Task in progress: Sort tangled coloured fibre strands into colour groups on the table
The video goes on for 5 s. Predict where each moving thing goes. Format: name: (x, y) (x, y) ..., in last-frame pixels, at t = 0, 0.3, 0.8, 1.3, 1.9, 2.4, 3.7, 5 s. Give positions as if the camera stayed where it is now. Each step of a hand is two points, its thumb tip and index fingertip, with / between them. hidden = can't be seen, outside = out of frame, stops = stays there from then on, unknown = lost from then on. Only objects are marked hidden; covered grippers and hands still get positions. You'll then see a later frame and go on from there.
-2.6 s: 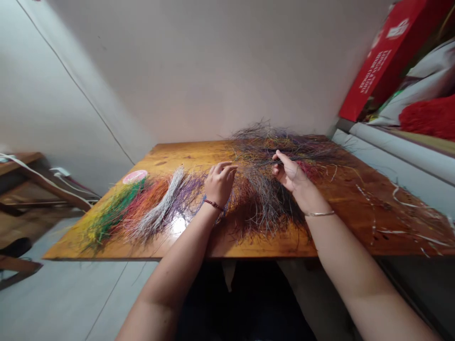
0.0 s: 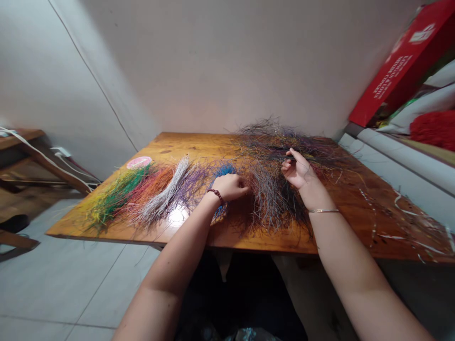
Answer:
bunch of dark mixed-colour fibre strands: (291, 157) (289, 158) (284, 160) (283, 162) (284, 160) (286, 159) (281, 163) (284, 160)
left hand: (250, 187)/(242, 192) (243, 164)/(241, 170) (247, 166)/(248, 165) (250, 170)/(249, 173) (239, 164)/(239, 167) (214, 154)/(216, 156) (252, 168)/(251, 170) (251, 172)/(251, 174)
right hand: (290, 147)/(289, 154) (287, 147)/(286, 155) (279, 151)/(278, 160) (276, 153)/(275, 163) (281, 150)/(279, 159) (282, 149)/(280, 159) (268, 154)/(269, 165) (276, 151)/(276, 161)

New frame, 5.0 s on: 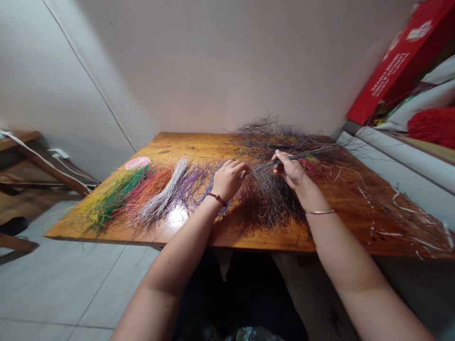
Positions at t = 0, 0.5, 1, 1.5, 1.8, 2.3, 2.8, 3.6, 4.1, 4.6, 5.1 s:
bunch of dark mixed-colour fibre strands: (283, 159) (293, 154) (309, 151) (304, 151) (298, 153) (296, 153) (286, 158) (284, 159) (283, 162) stops
left hand: (250, 171)/(250, 173) (226, 153)/(228, 157) (234, 164)/(234, 168) (248, 176)/(247, 179) (256, 183)/(256, 182) (267, 190)/(264, 191) (248, 163)/(248, 166) (256, 170)/(256, 170) (255, 172)/(254, 174) (255, 173)/(255, 170) (254, 174)/(253, 177)
right hand: (274, 150)/(274, 160) (293, 144)/(290, 152) (312, 138)/(308, 147) (304, 139)/(301, 148) (297, 140)/(294, 150) (294, 140)/(291, 152) (283, 146)/(280, 157) (278, 151)/(275, 161) (275, 152)/(272, 162) (273, 154)/(270, 164) (271, 154)/(269, 165)

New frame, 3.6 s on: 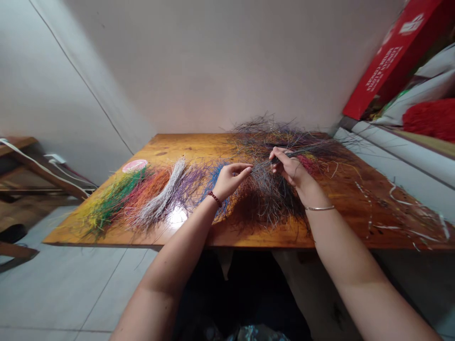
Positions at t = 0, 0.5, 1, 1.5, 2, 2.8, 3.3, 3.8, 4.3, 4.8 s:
bunch of dark mixed-colour fibre strands: (281, 157) (280, 160) (278, 160) (278, 160) (283, 157) (279, 159) (279, 160) (282, 157) (296, 151) (309, 147)
left hand: (253, 169)/(253, 168) (252, 171)/(251, 173) (253, 172)/(253, 169) (252, 173)/(250, 176) (243, 168)/(243, 171) (245, 172)/(242, 173) (247, 174)/(246, 172) (245, 169)/(245, 172) (230, 159)/(232, 161) (205, 152)/(210, 154)
right hand: (274, 149)/(272, 159) (271, 151)/(269, 161) (269, 152)/(267, 162) (268, 153)/(266, 163) (275, 147)/(274, 157) (270, 152)/(269, 161) (267, 153)/(265, 163) (274, 148)/(273, 159) (294, 136)/(291, 147) (315, 130)/(309, 143)

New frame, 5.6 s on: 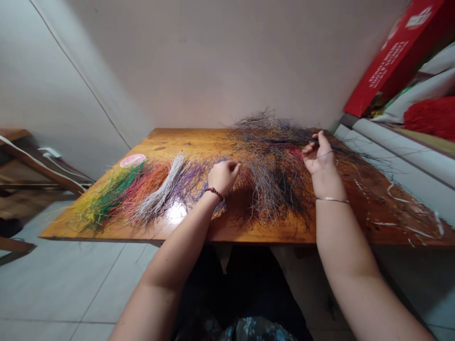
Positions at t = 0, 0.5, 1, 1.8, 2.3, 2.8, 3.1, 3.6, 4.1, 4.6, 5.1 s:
bunch of dark mixed-colour fibre strands: (315, 143) (315, 143) (313, 143) (307, 143) (303, 142) (292, 151) (287, 153) (309, 142) (304, 144) (297, 146) (294, 145)
left hand: (240, 165)/(239, 169) (240, 160)/(239, 165) (245, 166)/(242, 172) (269, 187)/(266, 188) (262, 175)/(260, 177) (261, 170)/(261, 163) (248, 160)/(248, 165) (229, 154)/(231, 158) (262, 175)/(260, 177) (275, 193)/(276, 194) (247, 160)/(250, 166)
right hand: (321, 126)/(316, 138) (320, 126)/(315, 138) (318, 126)/(313, 139) (311, 127)/(307, 140) (305, 126)/(302, 140) (291, 129)/(294, 148) (287, 136)/(289, 149) (314, 126)/(313, 138) (307, 128)/(306, 139) (298, 130)/(296, 141) (297, 130)/(294, 143)

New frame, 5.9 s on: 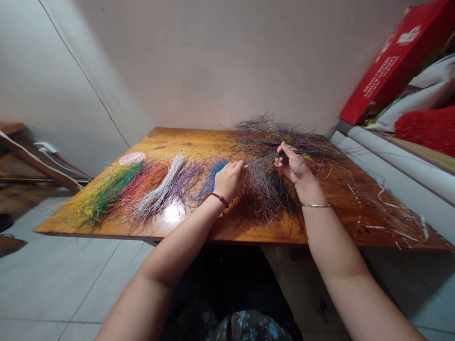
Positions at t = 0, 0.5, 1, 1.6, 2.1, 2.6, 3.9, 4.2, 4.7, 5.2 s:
bunch of dark mixed-colour fibre strands: (284, 153) (286, 153) (289, 150) (294, 150) (295, 150) (295, 150) (286, 154) (282, 154) (279, 154) (278, 155)
left hand: (248, 168)/(246, 171) (246, 162)/(242, 175) (240, 156)/(238, 171) (232, 155)/(232, 164) (233, 157)/(234, 171) (243, 165)/(244, 174) (250, 170)/(250, 171) (252, 172)/(252, 174) (253, 171)/(248, 181) (255, 173)/(254, 179)
right hand: (282, 142)/(280, 152) (283, 141)/(282, 151) (290, 139)/(287, 149) (296, 136)/(293, 147) (295, 138)/(291, 148) (296, 138)/(292, 147) (285, 140)/(281, 151) (280, 142)/(277, 153) (276, 144)/(274, 154) (275, 144)/(274, 154)

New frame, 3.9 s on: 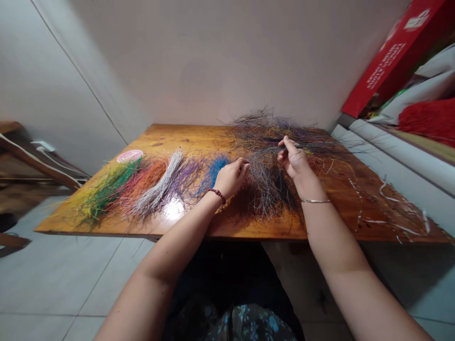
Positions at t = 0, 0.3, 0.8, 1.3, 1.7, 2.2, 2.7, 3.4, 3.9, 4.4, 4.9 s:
left hand: (248, 166)/(249, 167) (251, 168)/(251, 169) (251, 167)/(246, 177) (253, 168)/(253, 175) (251, 168)/(247, 178) (249, 165)/(242, 175) (246, 162)/(255, 172) (251, 160)/(262, 173) (255, 167)/(258, 177) (249, 160)/(257, 174) (249, 167)/(241, 155)
right hand: (284, 134)/(281, 146) (279, 136)/(277, 147) (275, 138)/(273, 149) (274, 139)/(273, 149) (278, 137)/(276, 147) (292, 131)/(289, 142) (292, 131)/(288, 142) (287, 132)/(284, 144) (282, 133)/(280, 145) (281, 134)/(278, 146) (279, 135)/(277, 147)

